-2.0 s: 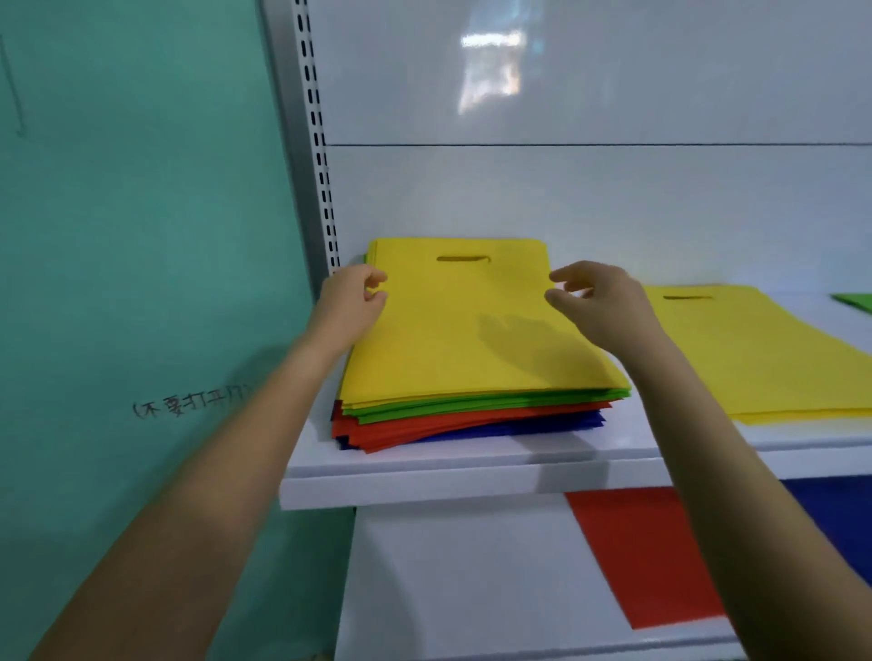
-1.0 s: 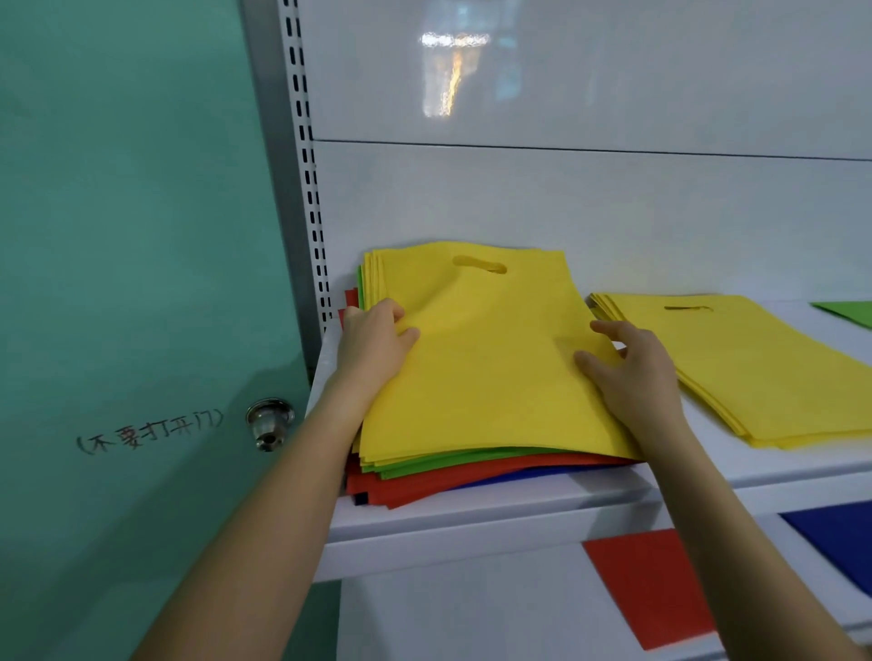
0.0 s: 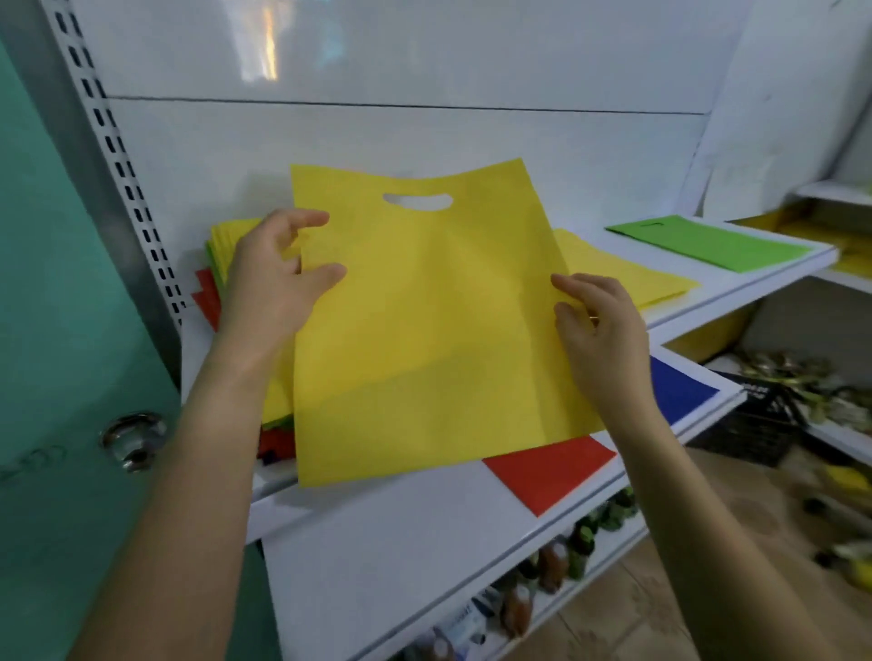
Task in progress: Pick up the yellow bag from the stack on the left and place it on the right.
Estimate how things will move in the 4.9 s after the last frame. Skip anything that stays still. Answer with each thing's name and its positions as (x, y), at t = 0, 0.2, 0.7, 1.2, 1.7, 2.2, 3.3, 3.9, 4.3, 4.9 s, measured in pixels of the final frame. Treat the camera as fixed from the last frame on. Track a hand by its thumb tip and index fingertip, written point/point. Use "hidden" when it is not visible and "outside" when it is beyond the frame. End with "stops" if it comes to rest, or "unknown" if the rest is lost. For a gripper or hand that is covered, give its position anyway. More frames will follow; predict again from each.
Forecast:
yellow bag: (433, 322) (521, 330) (749, 394) (726, 332) (636, 250) (579, 279) (572, 280) stops
left hand: (346, 260)/(332, 212) (438, 283)/(423, 234) (659, 357)/(662, 306) (643, 309)/(641, 261) (562, 238)/(559, 222) (528, 278)/(507, 250) (578, 334)/(542, 314) (462, 507)/(420, 459) (306, 379)/(274, 338) (256, 287)/(248, 266)
right hand: (560, 298)/(552, 268) (626, 364)/(645, 313) (841, 460)/(836, 417) (816, 370)/(802, 333) (712, 267)/(702, 244) (637, 275)/(624, 261) (659, 354)/(614, 334) (607, 539)/(556, 487) (479, 398)/(435, 345) (426, 275)/(432, 254)

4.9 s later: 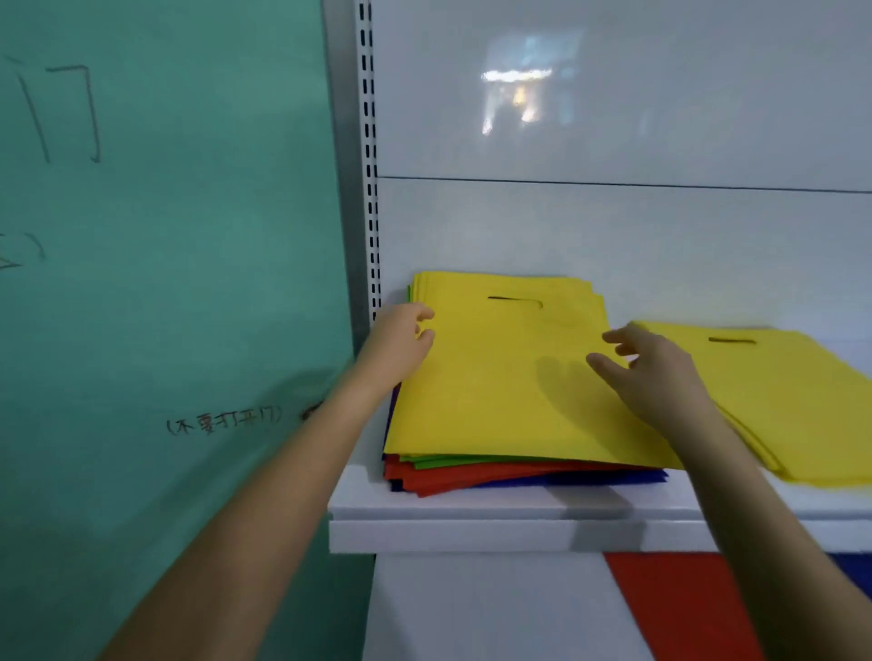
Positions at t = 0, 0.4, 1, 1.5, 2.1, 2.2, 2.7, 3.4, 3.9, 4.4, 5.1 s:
yellow bag: (515, 365) (519, 367) (529, 368) (520, 383) (742, 478) (841, 519) outside outside (807, 398) stops
left hand: (431, 326)/(431, 306) (464, 337)/(439, 315) (444, 314)/(449, 310) (435, 288)/(446, 276) (631, 335)/(646, 311) (697, 368)/(719, 339) outside (808, 346)/(811, 302) (697, 361)/(689, 339) (721, 354)/(708, 346) (828, 454)/(792, 415)
right hand: (587, 350)/(601, 329) (588, 376)/(624, 362) (609, 369)/(632, 336) (659, 383)/(640, 364) outside outside outside outside outside outside outside

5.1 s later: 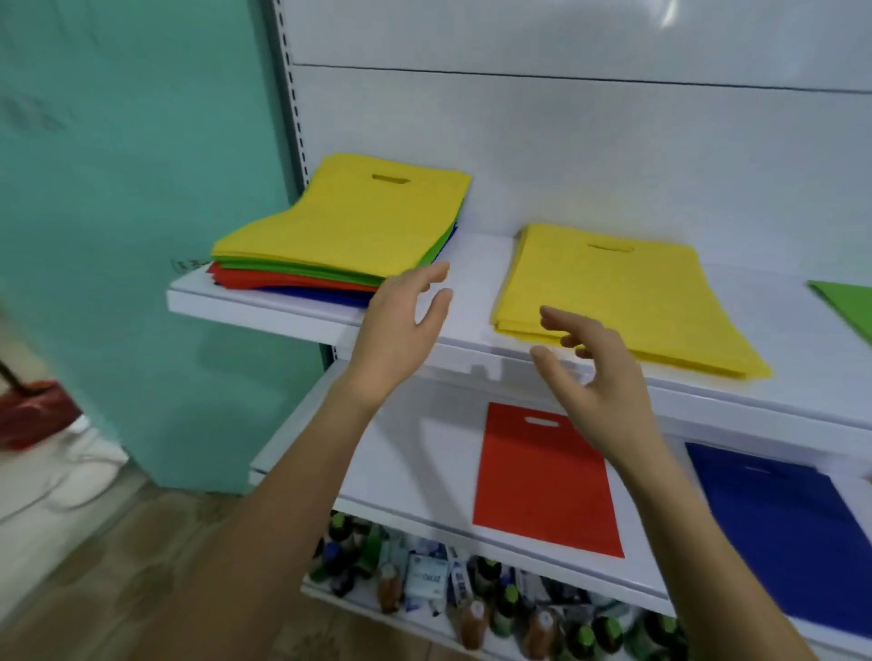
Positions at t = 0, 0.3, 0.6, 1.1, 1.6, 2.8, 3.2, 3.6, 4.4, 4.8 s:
yellow bag: (361, 218) (361, 218) (361, 218) (361, 218) (361, 218) (361, 235) (366, 269) (349, 279) (501, 377) (617, 405)
left hand: (445, 288)/(447, 263) (277, 345)/(288, 313) (121, 376)/(138, 342) (111, 254)/(123, 232) (247, 186)/(258, 171) (317, 215)/(319, 194) (308, 233)/(325, 209) (298, 235)/(320, 213) (433, 288)/(456, 238) (517, 322)/(537, 270)
right hand: (540, 348)/(539, 305) (350, 426)/(356, 376) (201, 471)/(207, 415) (147, 281)/(157, 240) (299, 201)/(307, 188) (388, 241)/(425, 228) (393, 270)/(427, 255) (364, 285)/(394, 265) (556, 501)/(605, 454) (783, 558)/(816, 488)

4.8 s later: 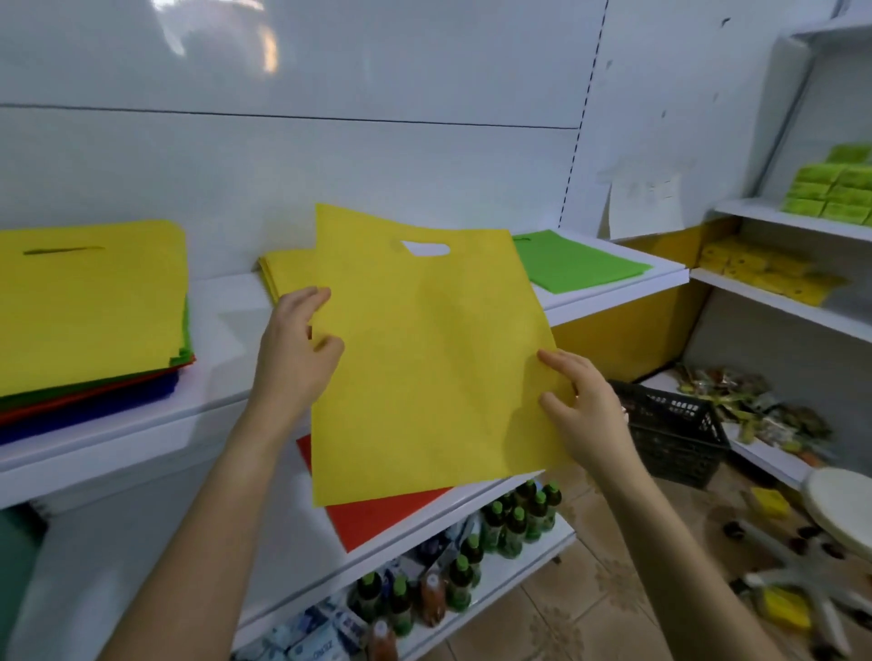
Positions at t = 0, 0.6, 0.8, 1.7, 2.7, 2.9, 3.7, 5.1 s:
yellow bag: (429, 357) (367, 279) (359, 285) stops
yellow bag: (75, 303) (75, 303) (75, 303) (75, 303) (75, 303) (75, 303) (75, 303) (129, 360)
left hand: (332, 331)/(327, 282) (287, 275)/(279, 253) (289, 289)/(272, 261) (289, 275)/(271, 254) outside outside outside outside
right hand: (545, 385)/(539, 342) (452, 280)/(442, 257) (436, 283)/(426, 262) (378, 292)/(364, 275) outside outside (99, 291)/(110, 272) (154, 311)/(141, 294)

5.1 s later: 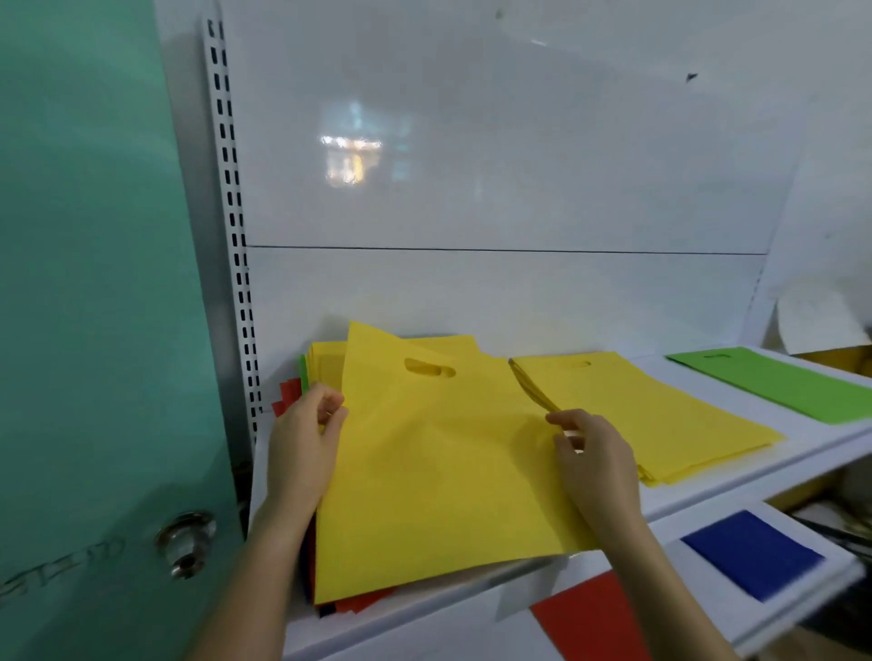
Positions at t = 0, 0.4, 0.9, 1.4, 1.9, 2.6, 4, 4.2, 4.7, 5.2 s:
yellow bag: (443, 463) (463, 474) (731, 507) (792, 424) (671, 389) (646, 401) (632, 409) stops
yellow bag: hidden hidden (426, 435) (426, 435) (426, 435) (426, 435) (426, 435) (426, 435) (426, 435) (439, 450)
left hand: (343, 408)/(343, 404) (360, 371)/(374, 364) (617, 407)/(626, 380) (692, 396)/(690, 346) (595, 360)/(591, 344) (610, 400)/(579, 408) outside outside (353, 472)/(350, 441) (368, 419)/(336, 407)
right hand: (558, 433)/(543, 416) (594, 451)/(580, 427) (836, 545)/(823, 502) outside/(856, 421) (731, 382)/(712, 359) (688, 398)/(674, 393) outside outside (545, 433)/(530, 413) (510, 436)/(533, 437)

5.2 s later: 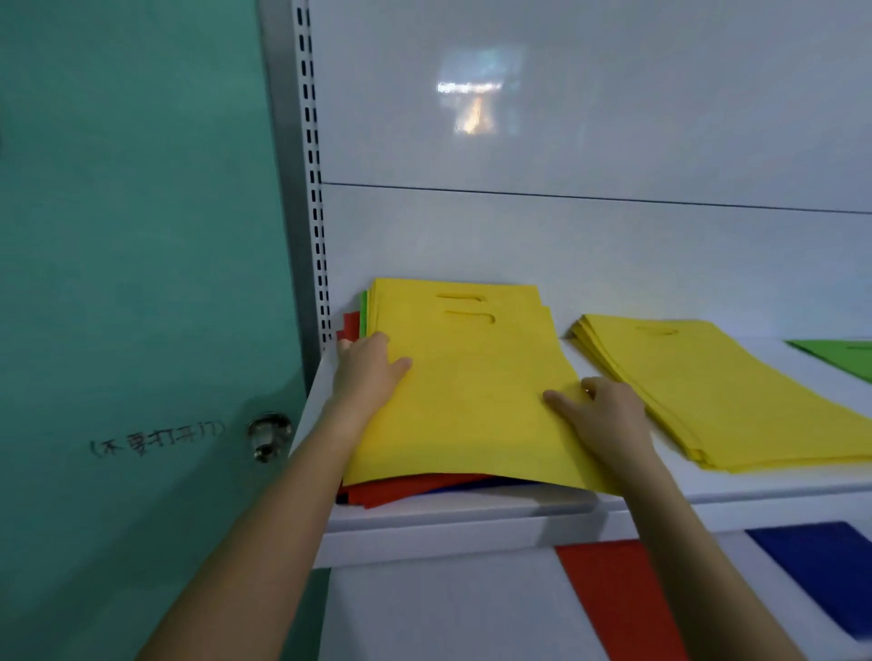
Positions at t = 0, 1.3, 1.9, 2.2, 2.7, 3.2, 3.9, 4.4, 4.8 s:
yellow bag: (474, 393) (643, 374) (752, 391) (739, 397) (732, 395) stops
yellow bag: hidden (437, 359) (437, 359) (437, 359) (437, 359) (437, 359) (465, 364) (459, 357) (486, 375)
left hand: (409, 352)/(384, 338) (557, 309)/(548, 284) (650, 357)/(639, 329) (645, 367)/(634, 346) (538, 326)/(527, 311) (358, 357)/(354, 345) (392, 363)/(368, 349) (376, 362)/(361, 347) (396, 325)/(407, 307)
right hand: (546, 388)/(575, 395) (762, 380)/(752, 356) outside/(843, 368) (843, 393)/(816, 375) (666, 353)/(645, 337) (488, 348)/(473, 336) (531, 374)/(562, 353) (551, 346)/(555, 336) (596, 376)/(604, 361)

